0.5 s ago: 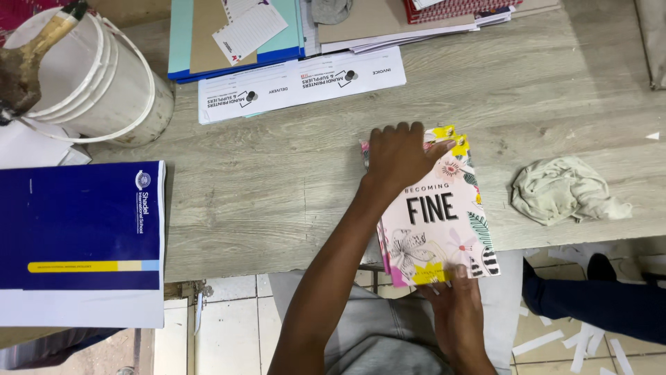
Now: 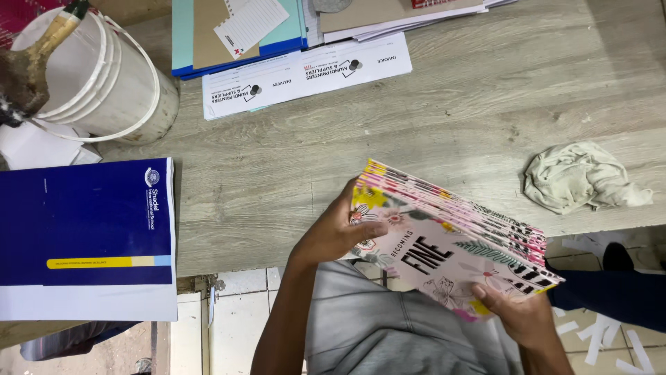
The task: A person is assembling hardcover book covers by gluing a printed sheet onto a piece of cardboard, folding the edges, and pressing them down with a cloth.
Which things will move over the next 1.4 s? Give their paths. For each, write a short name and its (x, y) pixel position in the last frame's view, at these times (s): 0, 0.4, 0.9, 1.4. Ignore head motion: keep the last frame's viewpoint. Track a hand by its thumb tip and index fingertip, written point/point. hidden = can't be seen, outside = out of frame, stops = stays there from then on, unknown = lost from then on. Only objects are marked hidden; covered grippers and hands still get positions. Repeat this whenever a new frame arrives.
stack of floral book covers: (450, 242) (427, 195) (422, 181) (413, 191)
left hand: (389, 231)/(379, 183) (369, 222)/(341, 163) (351, 187)/(339, 157) (320, 230)/(331, 164)
right hand: (476, 299)/(481, 276) (471, 232)/(496, 151) (501, 186)/(492, 148) (497, 195)/(495, 146)

